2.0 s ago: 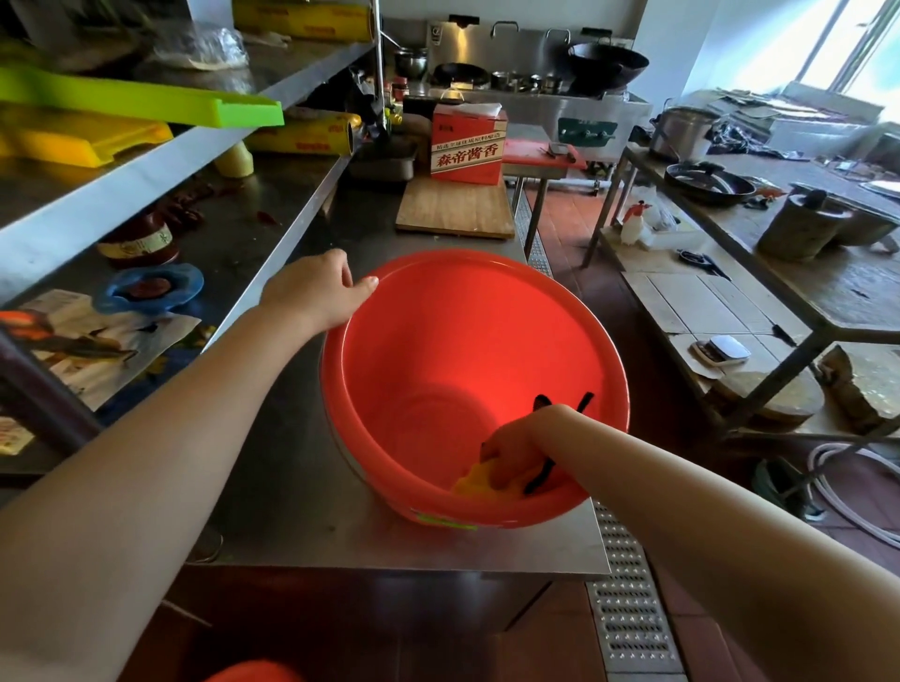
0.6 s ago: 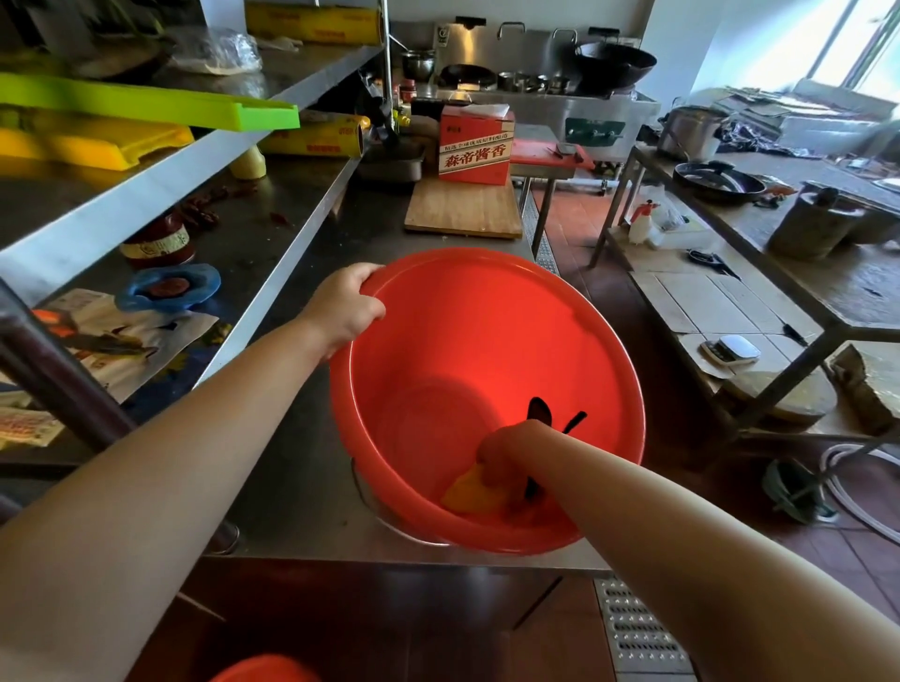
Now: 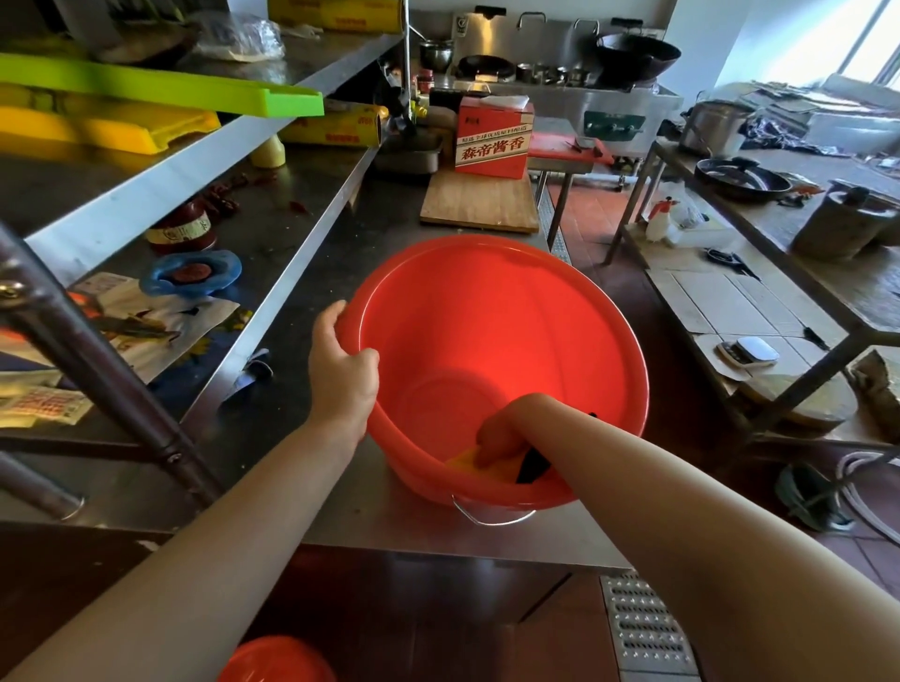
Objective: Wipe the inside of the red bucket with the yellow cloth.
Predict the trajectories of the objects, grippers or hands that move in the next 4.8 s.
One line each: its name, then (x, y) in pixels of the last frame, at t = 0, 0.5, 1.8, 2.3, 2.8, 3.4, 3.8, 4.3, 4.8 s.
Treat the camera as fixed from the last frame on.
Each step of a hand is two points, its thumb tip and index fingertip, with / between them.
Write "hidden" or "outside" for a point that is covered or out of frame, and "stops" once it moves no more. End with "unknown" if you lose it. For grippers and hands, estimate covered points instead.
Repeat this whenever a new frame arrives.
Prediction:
red plastic bucket: (489, 374) (491, 387) (482, 396) (483, 409) (467, 400) (467, 400) (487, 409) (480, 402) (501, 411)
yellow cloth with black trim: (495, 463) (484, 485) (455, 469) (454, 488) (453, 497) (476, 514) (480, 501) (470, 475) (473, 468)
left hand: (365, 351)/(340, 301) (412, 290)/(402, 219) (392, 281)/(439, 222) (382, 297)/(432, 234) (361, 305)/(405, 236) (362, 308)/(403, 240) (383, 301)/(432, 235) (369, 298)/(420, 232) (406, 309)/(457, 242)
right hand: (480, 458)/(493, 456) (482, 485)/(484, 480) (451, 468)/(456, 454) (440, 485)/(450, 482) (444, 475)/(458, 488) (466, 491)/(459, 476) (459, 497)/(475, 477) (474, 479)/(465, 464) (471, 469)/(475, 451)

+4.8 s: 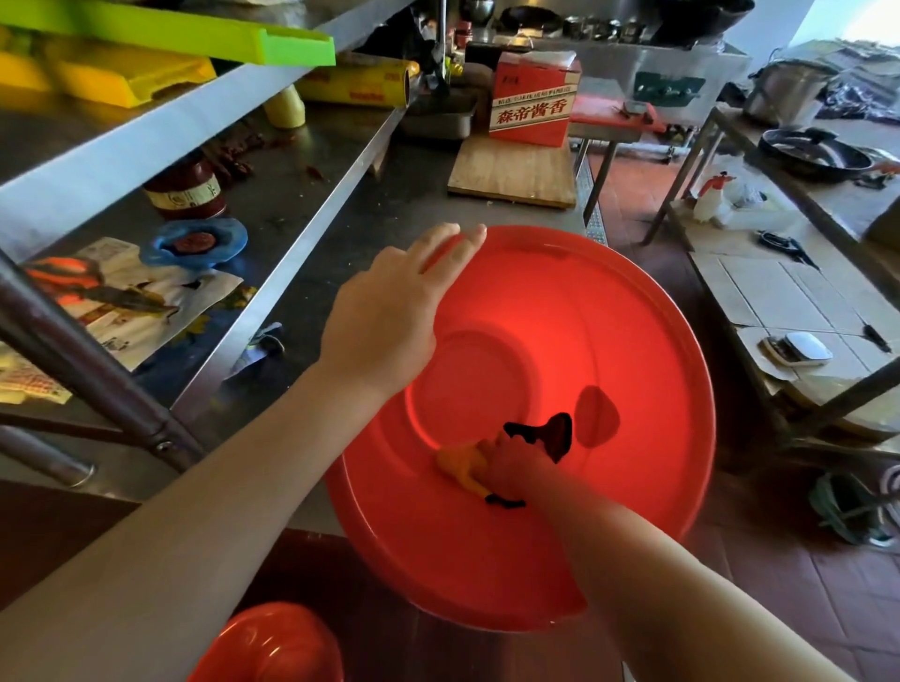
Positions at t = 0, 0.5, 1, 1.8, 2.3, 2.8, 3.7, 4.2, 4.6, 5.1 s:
red plastic bucket: (517, 425) (552, 474) (533, 461) (526, 442) (546, 470) (547, 474) (550, 453) (554, 463) (573, 480) (569, 482)
yellow cloth with black trim: (485, 465) (501, 484) (512, 535) (512, 493) (501, 477) (525, 515) (557, 527) (523, 482) (521, 480) (560, 525)
left hand: (416, 299)/(478, 223) (477, 317)/(560, 264) (450, 305)/(536, 247) (444, 293)/(522, 229) (470, 309)/(560, 259) (487, 307)/(587, 264) (499, 286)/(596, 242) (504, 303)/(588, 252) (528, 307)/(620, 274) (547, 310)/(648, 279)
right hand: (482, 467)/(488, 447) (481, 487)/(493, 457) (493, 545)/(500, 513) (493, 497)/(505, 467) (486, 473)/(501, 458) (501, 521)/(516, 484) (536, 535)/(543, 499) (513, 480)/(523, 455) (506, 479)/(519, 451) (540, 535)/(544, 495)

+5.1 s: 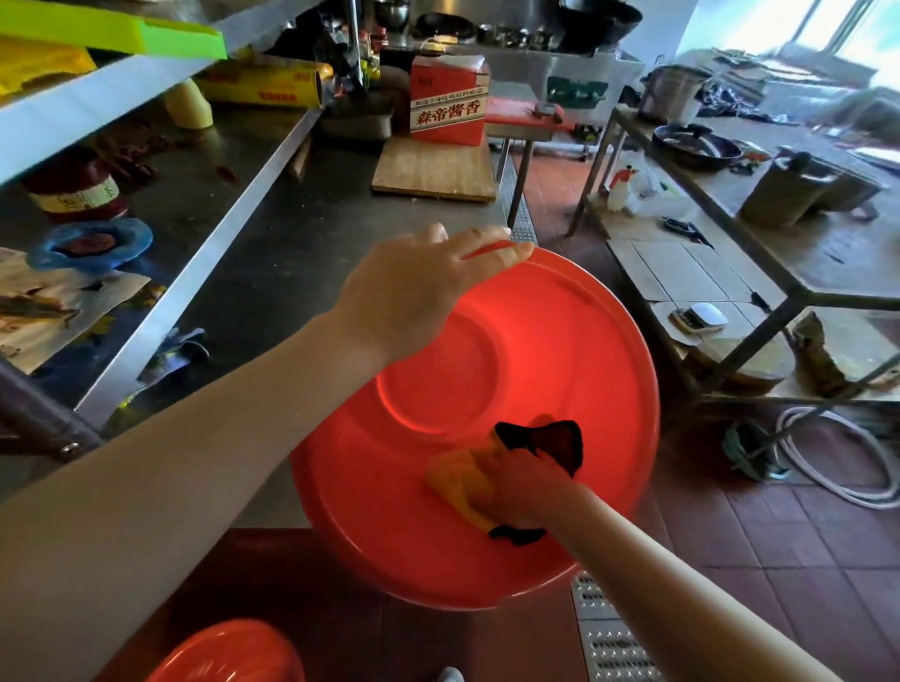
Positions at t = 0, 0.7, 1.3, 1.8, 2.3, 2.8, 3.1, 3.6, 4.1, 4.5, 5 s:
red plastic bucket: (475, 425) (466, 398) (472, 401) (480, 418) (482, 425) (470, 418) (463, 411) (459, 407) (452, 400) (436, 394) (440, 366)
yellow cloth with black trim: (488, 480) (525, 492) (484, 442) (481, 442) (511, 470) (524, 520) (524, 532) (517, 527) (510, 527) (485, 523) (452, 507)
left hand: (443, 274)/(522, 238) (431, 244)/(507, 212) (443, 246)/(512, 216) (446, 264)/(535, 240) (464, 269)/(556, 247) (469, 260)/(546, 240) (451, 259)/(533, 233) (437, 253)/(528, 227) (426, 259)/(470, 185) (382, 271)/(381, 199) (325, 298)/(313, 233)
right hand: (469, 490)/(473, 456) (503, 504)/(511, 475) (471, 447)/(479, 420) (474, 441)/(479, 419) (499, 479)/(500, 444) (519, 531)/(510, 489) (557, 578)/(495, 495) (559, 572)/(501, 491) (552, 572)/(507, 506) (529, 559)/(486, 505) (481, 536)/(453, 486)

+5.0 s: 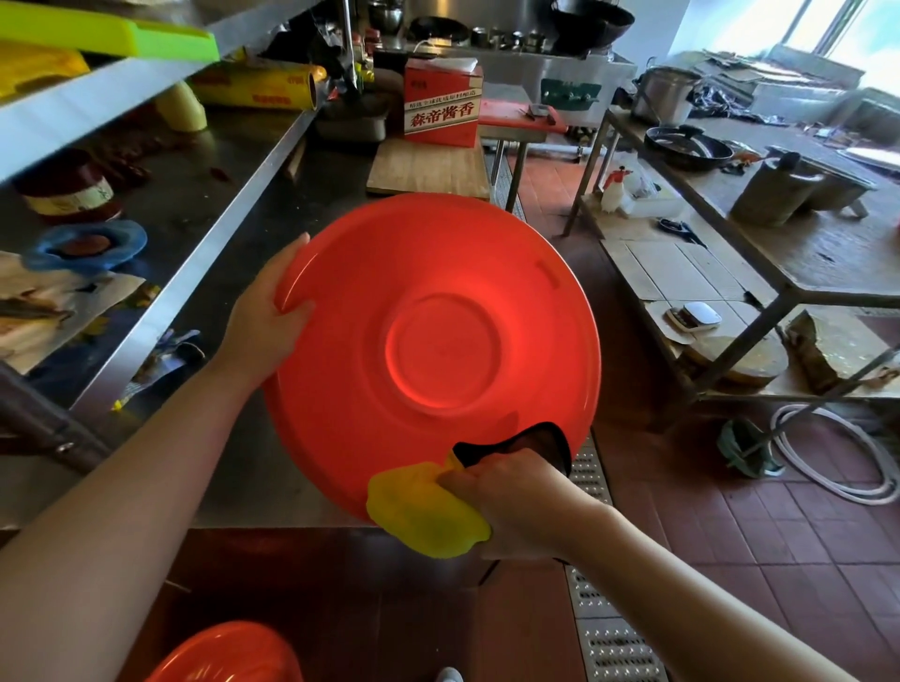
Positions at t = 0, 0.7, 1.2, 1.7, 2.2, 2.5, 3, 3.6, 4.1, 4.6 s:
red plastic bucket: (433, 363) (424, 348) (438, 337) (454, 340) (463, 346) (468, 358) (464, 355) (461, 344) (461, 338) (469, 349)
yellow cloth with black trim: (446, 502) (432, 465) (436, 421) (423, 402) (429, 408) (444, 427) (484, 479) (479, 442) (455, 404) (443, 400)
left hand: (319, 296)/(306, 233) (347, 245)/(379, 181) (382, 229)/(415, 174) (414, 234)/(454, 185) (449, 242)/(482, 194) (479, 240)/(501, 204) (478, 232)/(499, 204) (468, 216)/(489, 192) (469, 214)/(488, 188) (478, 238)/(504, 202)
right hand: (475, 530)/(447, 482) (405, 468)/(417, 428) (408, 418)/(428, 400) (400, 397)/(423, 381) (405, 401)/(428, 386) (419, 429)/(438, 405) (459, 482)/(474, 450) (455, 440)/(472, 412) (435, 398)/(452, 386) (426, 389)/(443, 383)

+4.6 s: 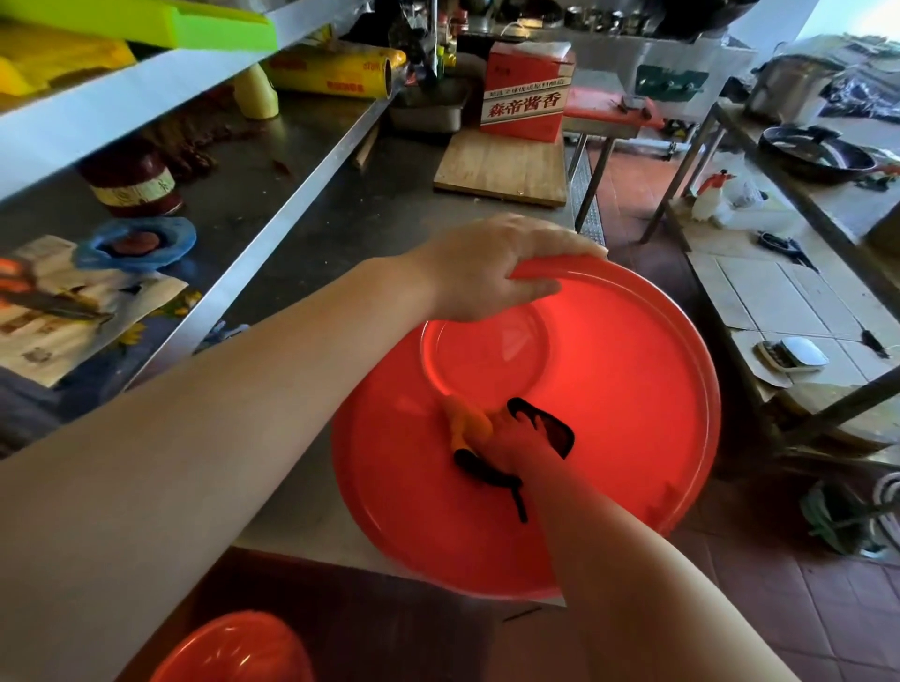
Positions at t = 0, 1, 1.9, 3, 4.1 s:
red plastic bucket: (526, 423) (516, 431) (525, 435) (556, 387) (586, 410)
yellow cloth with black trim: (487, 440) (544, 542) (520, 465) (498, 427) (513, 446)
left hand: (556, 286)/(595, 243) (560, 290)/(605, 249) (570, 297)/(617, 258) (555, 227)/(570, 202) (544, 279)/(602, 232)
right hand: (469, 427)/(489, 418) (513, 543)/(535, 491) (494, 464)/(520, 434) (481, 415)/(508, 416) (492, 418)/(509, 428)

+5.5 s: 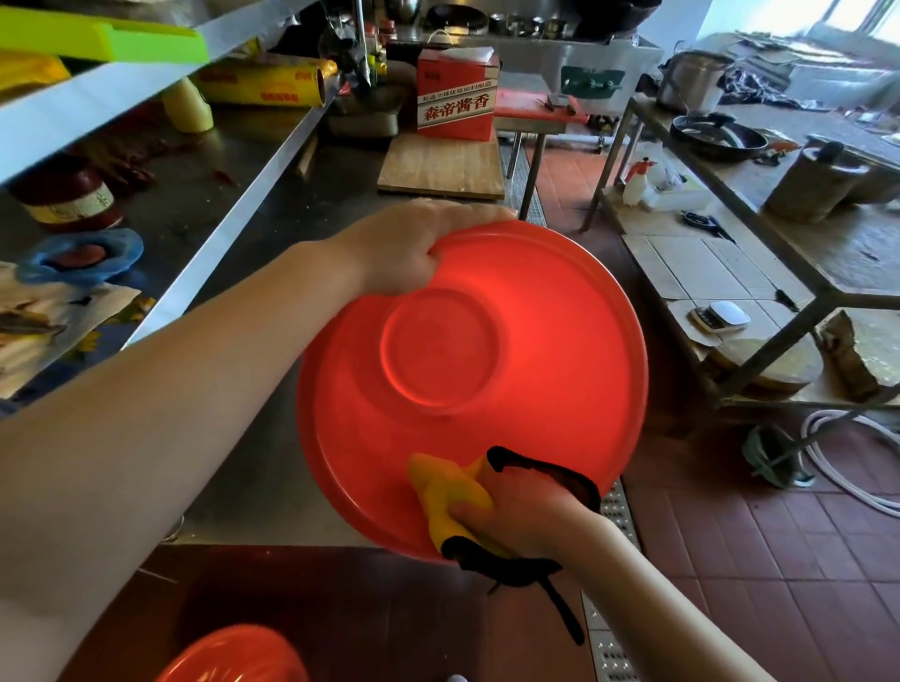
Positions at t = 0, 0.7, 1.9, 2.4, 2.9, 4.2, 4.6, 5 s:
red plastic bucket: (472, 391) (491, 386) (487, 406) (492, 405) (497, 400) (525, 388) (505, 384) (506, 385)
yellow cloth with black trim: (478, 510) (464, 437) (502, 503) (513, 481) (475, 431) (487, 444) (504, 492) (514, 518)
left hand: (438, 257)/(508, 209) (473, 250)/(545, 211) (482, 268)/(562, 235) (482, 268)/(560, 235) (491, 267)/(567, 240) (530, 260)/(560, 222) (503, 253)/(531, 215) (510, 254)/(538, 213)
right hand: (448, 505)/(472, 489) (443, 432)/(463, 417) (476, 500)/(490, 465) (486, 483)/(503, 446) (455, 425)/(475, 406) (463, 436)/(476, 426) (477, 488)/(496, 469) (491, 512)/(501, 478)

